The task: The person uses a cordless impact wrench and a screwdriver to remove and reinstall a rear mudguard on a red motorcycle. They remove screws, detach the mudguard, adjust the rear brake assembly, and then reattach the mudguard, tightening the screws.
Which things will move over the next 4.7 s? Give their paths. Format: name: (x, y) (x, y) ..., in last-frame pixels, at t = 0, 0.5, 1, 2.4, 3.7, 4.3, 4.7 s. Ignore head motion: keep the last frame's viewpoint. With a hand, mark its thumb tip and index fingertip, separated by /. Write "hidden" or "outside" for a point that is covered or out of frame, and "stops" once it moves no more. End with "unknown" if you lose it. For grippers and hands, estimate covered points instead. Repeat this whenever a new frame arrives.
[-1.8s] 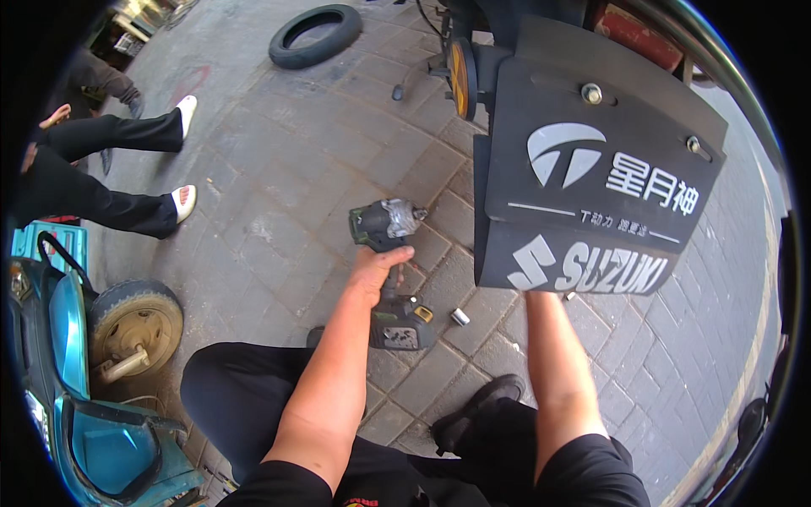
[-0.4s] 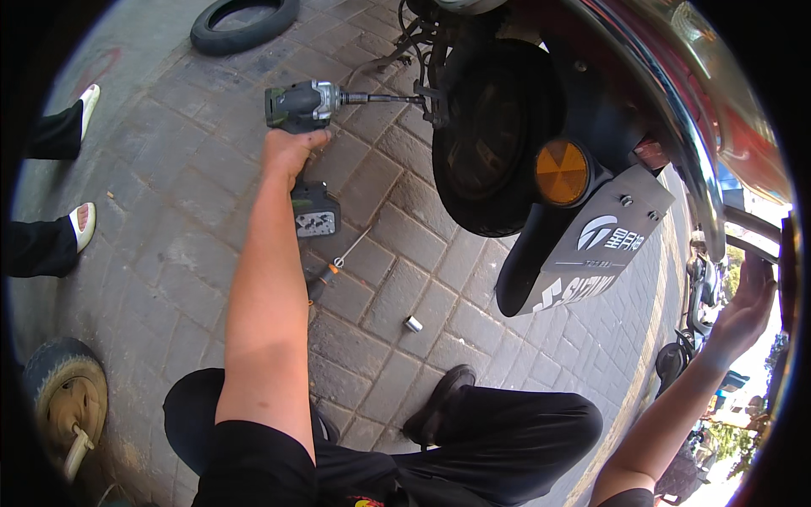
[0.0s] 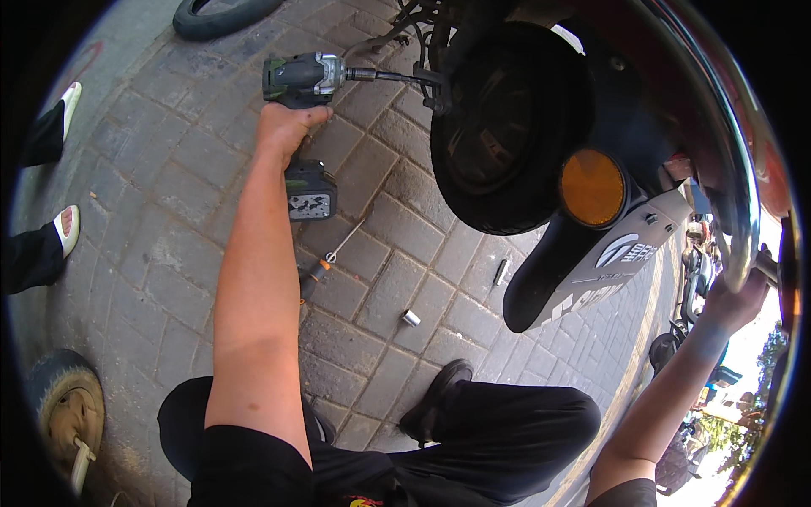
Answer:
cordless impact wrench: (302, 127) (300, 124) (281, 202) (254, 261) (246, 273) stops
long socket extension bar: (384, 76) (383, 73) (322, 95) hidden (403, 301) stops
left hand: (327, 113)/(312, 112) (322, 110)/(305, 115) (290, 161)/(286, 170) (273, 245)/(262, 245) (422, 92)/(419, 99) (418, 103)/(416, 93) (418, 97)/(420, 91)
right hand: (754, 261)/(756, 246) (763, 287)/(761, 258) (719, 281)/(721, 266) (332, 259)/(335, 252) (402, 320)/(406, 313) unknown

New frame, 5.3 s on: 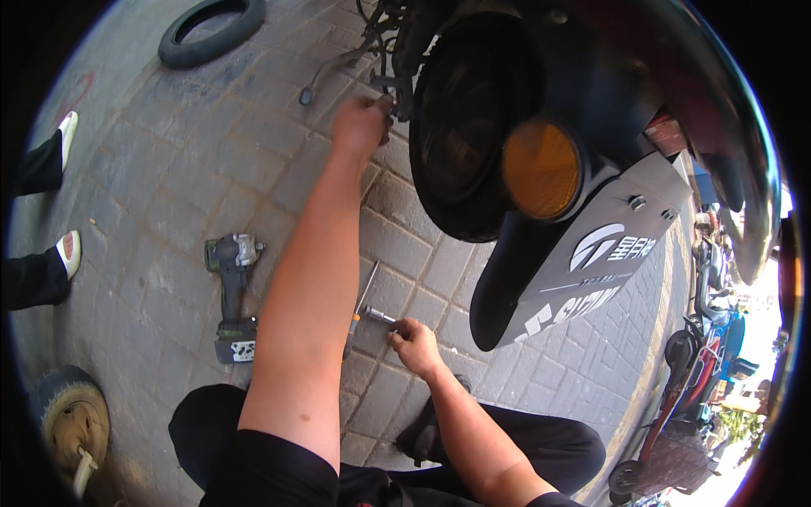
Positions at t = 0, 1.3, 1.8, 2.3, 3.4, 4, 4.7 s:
cordless impact wrench: (233, 294) (265, 281) (288, 268) (288, 256) (318, 161) (321, 162) (300, 276)
short chrome socket: (399, 328) (356, 255) (361, 221) (362, 208) (379, 109) (380, 111) (329, 210)
left hand: (387, 106)/(388, 108) (285, 264)/(273, 252) (316, 256)/(303, 235) (317, 238)/(303, 223) (342, 150)/(313, 151) (337, 151)/(311, 157) (316, 247)/(304, 249)
right hand: (390, 335)/(397, 328) (362, 256)/(353, 246) (362, 222)/(361, 220) (350, 244)/(378, 211) (763, 256)/(757, 221) (762, 262)/(754, 222) (749, 248)/(734, 231)

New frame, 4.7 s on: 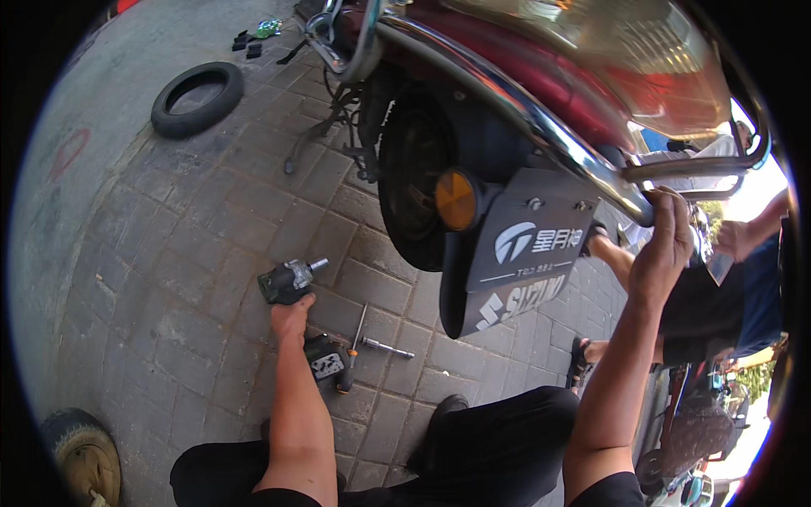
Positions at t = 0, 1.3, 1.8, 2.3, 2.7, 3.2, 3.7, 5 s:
black motor cable: hidden (349, 105) (347, 112) (363, 113) (358, 111) (354, 112) (357, 115) (368, 104)
left hand: (311, 296)/(300, 300) (348, 122)/(356, 119) (360, 119)/(365, 114) (371, 119)/(364, 123) (367, 122)/(369, 116) (368, 121)/(359, 118) (371, 124)/(364, 121) (368, 104)/(366, 104)
right hand: (663, 204)/(648, 198) (684, 239)/(679, 231) (701, 266)/(696, 261) (704, 273)/(701, 269) (699, 276)/(700, 273) (696, 289)/(704, 286) (696, 297)/(706, 293) (696, 310)/(709, 302)

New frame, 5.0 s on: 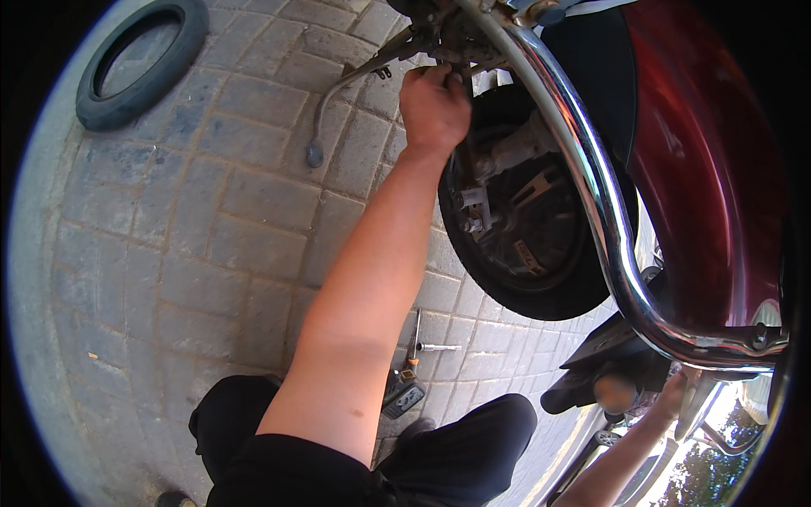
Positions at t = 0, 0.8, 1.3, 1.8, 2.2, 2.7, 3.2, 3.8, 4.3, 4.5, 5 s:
cordless impact wrench: (400, 397) (400, 397) (400, 397) (400, 397) (400, 397) (400, 397) (400, 397) (410, 413) (486, 423) (498, 425) (537, 450)
long socket extension bar: (438, 347) (438, 347) (438, 347) (438, 347) (438, 347) (438, 347) (438, 347) (438, 347) (438, 347) (443, 343) (492, 376)
short chrome socket: hidden hidden hidden hidden (371, 313) (371, 313) (371, 313) (357, 365) (428, 338) (444, 349) (485, 375)
black motor cable: (446, 74) (436, 68) (435, 79) (435, 106) (435, 124) hidden hidden hidden hidden hidden hidden
left hand: (447, 74)/(441, 70) (444, 66)/(438, 57) (439, 66)/(435, 57) (436, 65)/(435, 60) (456, 67)/(440, 62) (381, 216)/(361, 212) (391, 322)/(377, 302) (357, 361)/(326, 365) (414, 335)/(405, 328) (415, 337)/(416, 329) (464, 385)/(468, 377)
right hand: (687, 371)/(697, 367) (701, 385)/(707, 366) (705, 383)/(711, 364) (708, 381)/(714, 361) (697, 360)/(706, 353) (700, 343)/(711, 330) (682, 367)/(685, 356) (408, 403)/(416, 384) (452, 413)/(459, 399) (465, 420)/(468, 411) (510, 459)/(513, 450)

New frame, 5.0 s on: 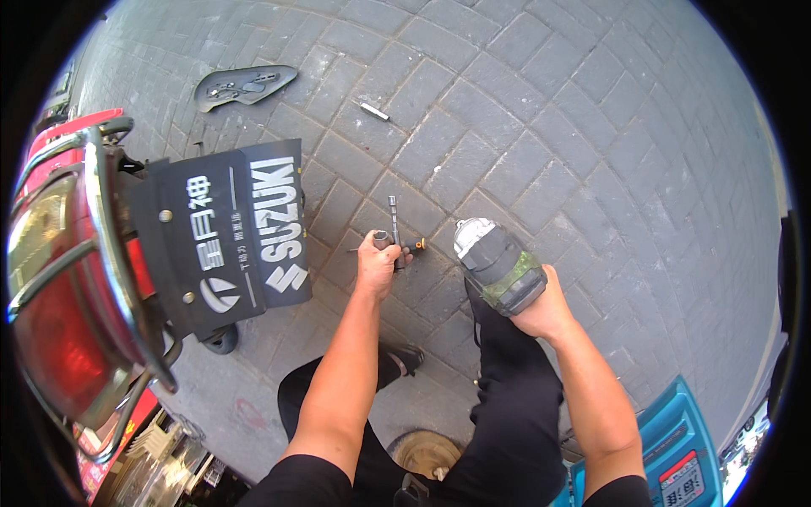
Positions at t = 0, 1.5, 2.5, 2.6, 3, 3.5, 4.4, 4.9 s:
cordless impact wrench: (507, 273) outside (250, 28) stops
long socket extension bar: (395, 226) (302, 37) (324, 71) stops
short chrome socket: (381, 238) (307, 48) (360, 78) stops
brake cable with metal rod end: hidden (209, 142) (215, 147) (213, 149) (199, 131) (188, 148) (204, 169) (248, 169)
left hand: (399, 249)/(391, 242) (318, 38)/(319, 50) (277, 162)/(285, 173) (277, 171)/(285, 180) (265, 147)/(275, 145) (235, 169)/(244, 170) (281, 175)/(291, 182) (272, 179)/(273, 186)
right hand: (495, 298)/(496, 280) outside (220, 167)/(227, 168) (221, 168)/(229, 169) (202, 142)/(212, 144) (194, 149)/(202, 155) (207, 193)/(219, 195) (263, 192)/(263, 198)

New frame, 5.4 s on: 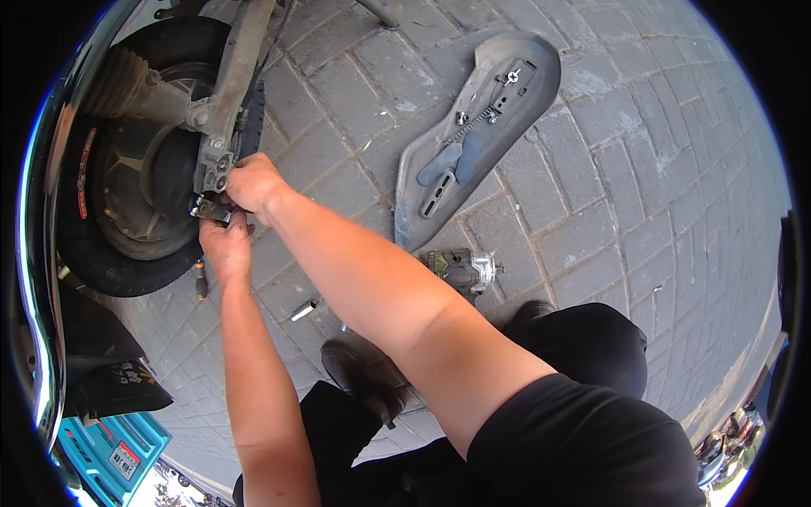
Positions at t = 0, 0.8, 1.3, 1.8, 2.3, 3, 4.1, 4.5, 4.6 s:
small metal barrel pin: (461, 118) (461, 118) (461, 118) (457, 109) (247, 212) (250, 208) hidden hidden hidden
metal coil spring: (470, 125) (470, 125) (470, 125) (470, 125) (470, 125) (470, 125) (473, 108) stops
left hand: (240, 206)/(230, 198) (245, 207)/(238, 197) (246, 194)/(241, 187) (247, 210)/(238, 203) (242, 217)/(240, 210) (249, 206)/(239, 192) (270, 210)/(265, 211) (281, 200)/(281, 203) (276, 200)/(276, 203)
right hand: (224, 181)/(223, 186) (227, 173)/(230, 184) (337, 131)/(346, 117) (451, 116)/(454, 104) (256, 215)/(255, 206) (262, 203)/(260, 195) (462, 110)/(480, 108) (469, 122)/(489, 110) (471, 121)/(491, 115)

